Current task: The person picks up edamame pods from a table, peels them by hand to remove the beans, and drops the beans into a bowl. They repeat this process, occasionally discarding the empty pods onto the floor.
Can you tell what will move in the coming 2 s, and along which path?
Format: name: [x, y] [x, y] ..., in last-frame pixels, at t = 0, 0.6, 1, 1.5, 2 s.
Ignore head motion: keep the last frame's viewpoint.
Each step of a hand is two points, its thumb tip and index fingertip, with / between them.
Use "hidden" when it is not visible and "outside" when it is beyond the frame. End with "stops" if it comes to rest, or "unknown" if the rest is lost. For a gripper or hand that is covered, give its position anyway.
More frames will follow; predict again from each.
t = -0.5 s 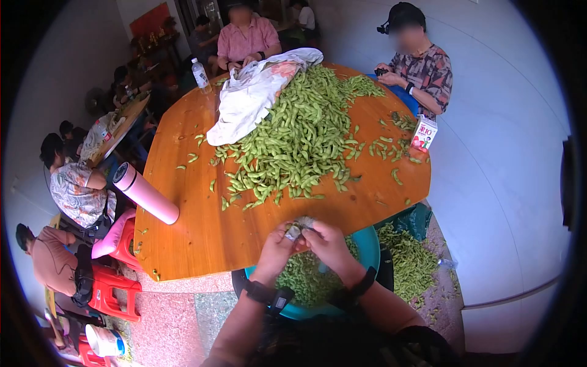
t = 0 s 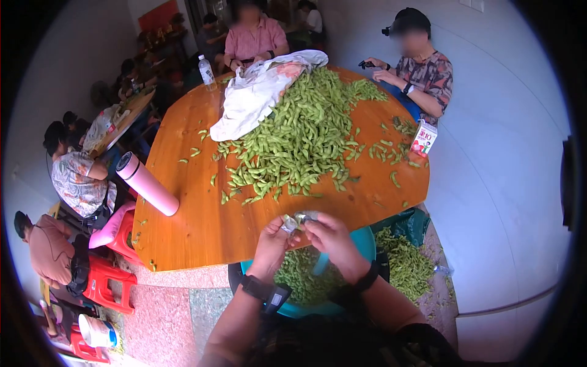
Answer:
green edamame pod: hidden hidden [311, 184] [325, 214] [328, 225]
left hand: [290, 222]/[296, 221] [304, 255]/[305, 249] [321, 197]/[320, 191] [316, 213]/[318, 210] [305, 199]/[301, 196]
right hand: [308, 224]/[302, 222] [337, 212]/[335, 200] [336, 219]/[331, 211] [334, 218]/[330, 220] [350, 207]/[347, 204]

